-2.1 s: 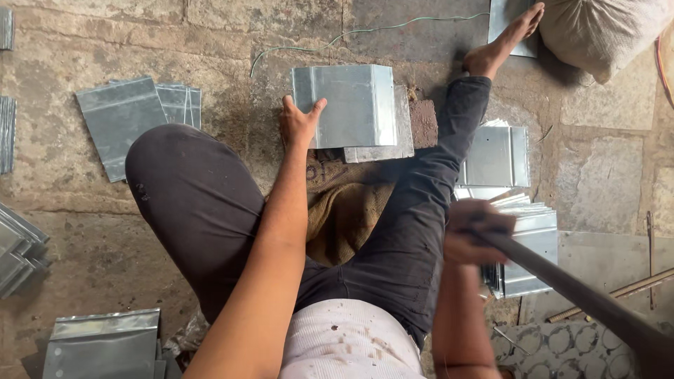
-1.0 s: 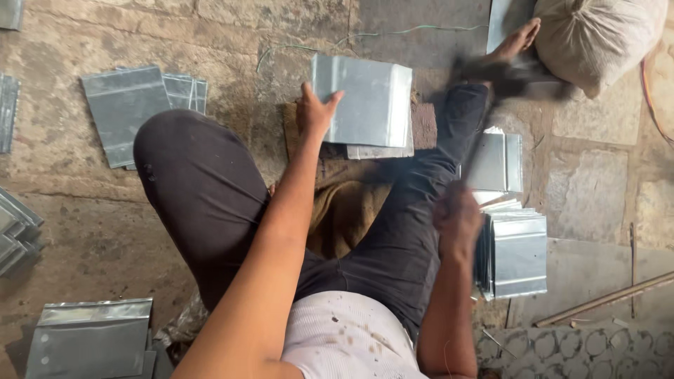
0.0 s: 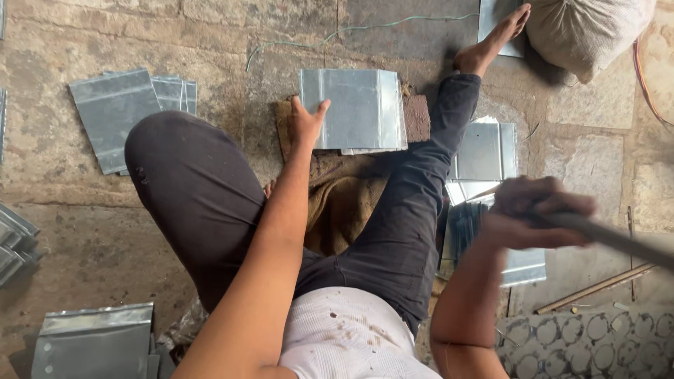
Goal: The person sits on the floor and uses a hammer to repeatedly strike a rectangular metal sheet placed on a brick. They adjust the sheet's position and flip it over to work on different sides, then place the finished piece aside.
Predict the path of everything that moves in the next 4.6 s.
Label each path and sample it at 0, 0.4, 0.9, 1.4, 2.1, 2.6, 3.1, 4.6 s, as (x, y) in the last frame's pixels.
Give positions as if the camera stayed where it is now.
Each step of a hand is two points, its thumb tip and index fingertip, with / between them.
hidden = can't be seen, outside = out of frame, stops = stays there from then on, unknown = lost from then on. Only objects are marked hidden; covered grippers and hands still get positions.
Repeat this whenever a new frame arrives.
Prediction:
ball-peen hammer: (627, 244) (443, 133) (448, 145) (610, 183) (545, 123) (446, 112) (401, 118) (430, 130)
rectangular metal sheet: (350, 109) (354, 116) (351, 122) (354, 125) (356, 126) (356, 126) (351, 111) (350, 92)
left hand: (330, 103)/(298, 99) (332, 103)/(300, 100) (330, 115)/(300, 113) (332, 118)/(301, 115) (333, 119)/(308, 123) (334, 115)/(310, 119) (328, 102)/(299, 105) (325, 87)/(303, 94)
right hand: (564, 235)/(540, 200) (432, 176)/(421, 184) (433, 183)/(429, 175) (538, 200)/(511, 174) (478, 160)/(459, 152) (425, 143)/(415, 154) (412, 153)/(405, 170) (416, 178)/(408, 192)

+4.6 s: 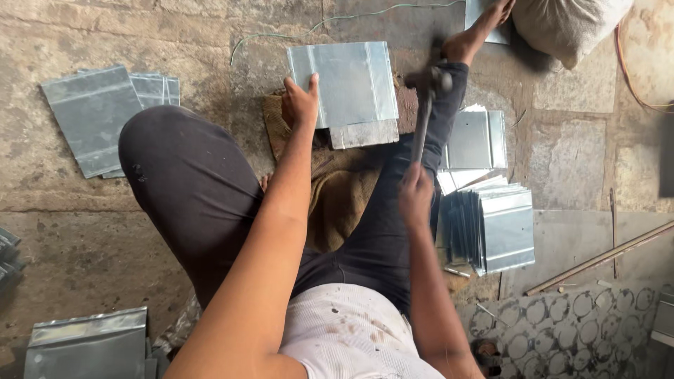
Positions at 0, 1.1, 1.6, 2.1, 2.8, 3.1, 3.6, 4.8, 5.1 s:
ball-peen hammer: (423, 121) (390, 169) (388, 150) (384, 150) (372, 141) (370, 137) (358, 132) (391, 123) (391, 123)
rectangular metal sheet: (342, 84) (253, 2) (107, 161) (112, 150) (110, 144) (105, 122) (120, 128) (116, 88) (116, 88)
left hand: (317, 79)/(295, 87) (190, 1)/outside (68, 227)/(59, 235) (93, 201)/(93, 215) (123, 175)/(85, 187) (93, 121)/(32, 129) (104, 129)/(52, 116) (317, 79)/(315, 50) (377, 207)/(386, 178)
right hand: (411, 169)/(403, 183) (380, 197)/(383, 210) (372, 184)/(374, 186) (367, 187)/(372, 189) (363, 181)/(377, 175) (356, 178)/(371, 176) (345, 171)/(359, 170) (452, 202)/(466, 199) (477, 224)/(520, 229)

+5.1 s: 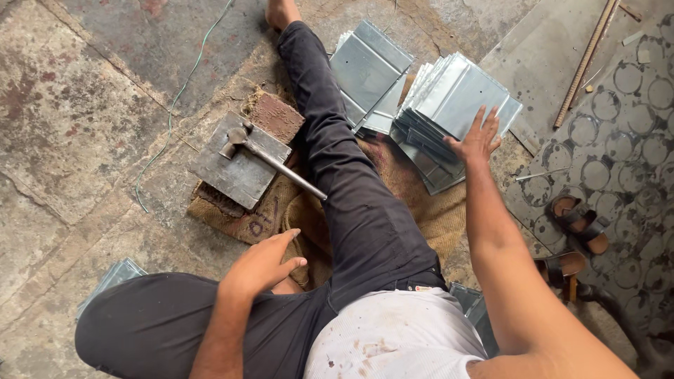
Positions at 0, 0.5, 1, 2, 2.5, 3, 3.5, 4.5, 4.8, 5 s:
ball-peen hammer: (268, 159) (268, 159) (268, 159) (272, 168) (276, 148) (283, 168) (286, 162) (297, 157) (352, 121) (285, 161)
rectangular metal sheet with a small hole: (471, 107) (447, 124) (320, 96) (204, 185) (194, 189) (222, 159) (223, 158) (216, 176) (211, 174) (211, 173)
left hand: (303, 255)/(295, 220) (291, 219)/(275, 196) (241, 198)/(228, 192) (184, 227)/(171, 229) (186, 207)/(151, 229) (216, 184)/(179, 201) (214, 188)/(180, 202) (204, 195)/(174, 211) stops
right hand: (443, 141)/(484, 110) (419, 150)/(438, 124) (361, 111)/(364, 111) (292, 194)/(294, 197) (291, 193)/(293, 176) (297, 186)/(288, 170) (298, 187)/(289, 171) (305, 188)/(306, 166) (334, 173)/(330, 137) (300, 185)/(289, 164)

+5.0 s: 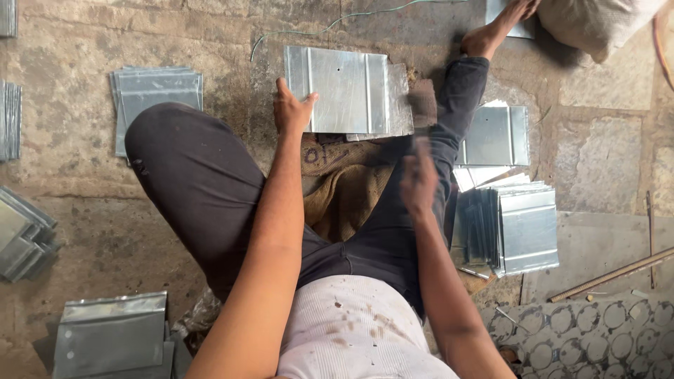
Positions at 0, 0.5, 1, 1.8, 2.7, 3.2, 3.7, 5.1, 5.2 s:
ball-peen hammer: (421, 135) (402, 129) (430, 112) (412, 99) (402, 123) (404, 137) (393, 151) (472, 216) (388, 149)
rectangular metal sheet with a small hole: (337, 91) (335, 95) (340, 100) (340, 110) (336, 97) (338, 97) (344, 97) (345, 91) (346, 88)
left hand: (315, 99)/(280, 84) (313, 100)/(279, 84) (315, 101)/(282, 86) (313, 104)/(278, 85) (312, 99)/(283, 88) (315, 100)/(283, 90) (325, 103)/(288, 94) (324, 99)/(293, 92) (325, 98)/(294, 90)
right hand: (411, 161)/(426, 140) (410, 153)/(418, 131) (422, 151)/(431, 129) (408, 128)/(417, 106) (403, 151)/(411, 133) (405, 159)/(413, 142) (389, 175)/(394, 178) (451, 211)/(444, 196) (398, 184)/(395, 189)

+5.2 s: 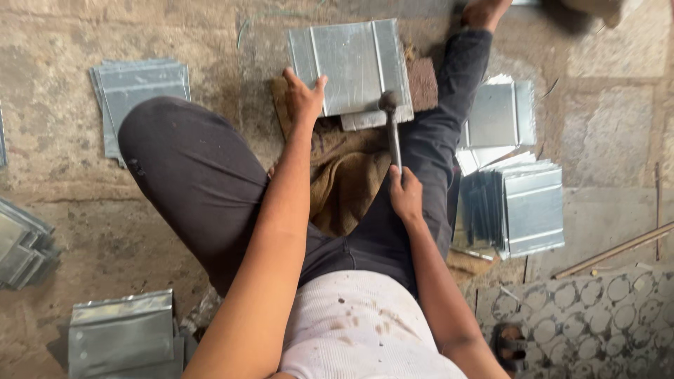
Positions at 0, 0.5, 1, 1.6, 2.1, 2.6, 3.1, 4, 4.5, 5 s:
ball-peen hammer: (393, 135) (638, 299) (556, 99) (408, 128) (580, 259) (612, 167) (438, 113) (451, 100) (422, 128) (618, 187)
rectangular metal sheet with a small hole: (347, 68) (349, 74) (348, 72) (345, 77) (345, 77) (348, 80) (344, 86) (348, 82) (349, 86) (347, 88)
left hand: (324, 79)/(291, 71) (327, 80)/(292, 73) (323, 81)/(293, 74) (323, 84)/(291, 76) (328, 88)/(287, 79) (328, 87)/(287, 77) (325, 87)/(287, 77) (327, 90)/(292, 80) (326, 92)/(293, 84) (327, 91)/(295, 84)
right hand: (403, 170)/(399, 174) (591, 252)/(596, 223) (508, 176)/(494, 178) (407, 163)/(401, 175) (506, 197)/(495, 172) (546, 176)/(535, 173) (424, 154)/(412, 163) (445, 155)/(428, 167) (410, 156)/(409, 153) (538, 197)/(502, 177)

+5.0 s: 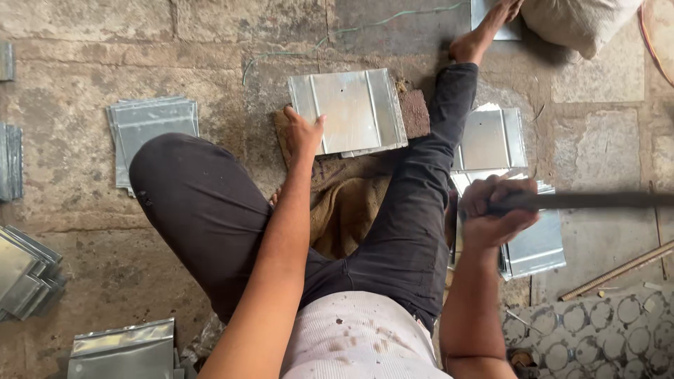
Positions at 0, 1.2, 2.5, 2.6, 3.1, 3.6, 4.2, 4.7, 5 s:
ball-peen hammer: (600, 200) (459, 112) (407, 133) (418, 126) (439, 139) (632, 185) (600, 128) (422, 113) (624, 217)
rectangular metal sheet with a small hole: (343, 113) (347, 106) (347, 119) (347, 117) (348, 117) (351, 116) (351, 128) stops
left hand: (324, 115)/(294, 110) (325, 117)/(295, 106) (326, 120)/(295, 113) (326, 120)/(296, 114) (327, 120)/(298, 114) (330, 119)/(297, 110) (331, 129)/(296, 116) stops
right hand: (526, 212)/(492, 194) (463, 164)/(441, 175) (417, 170)/(409, 183) (427, 168)/(417, 180) (435, 171)/(431, 161) (613, 204)/(576, 182) (551, 159)/(527, 144) (428, 161)/(415, 174) (565, 217)/(536, 179)

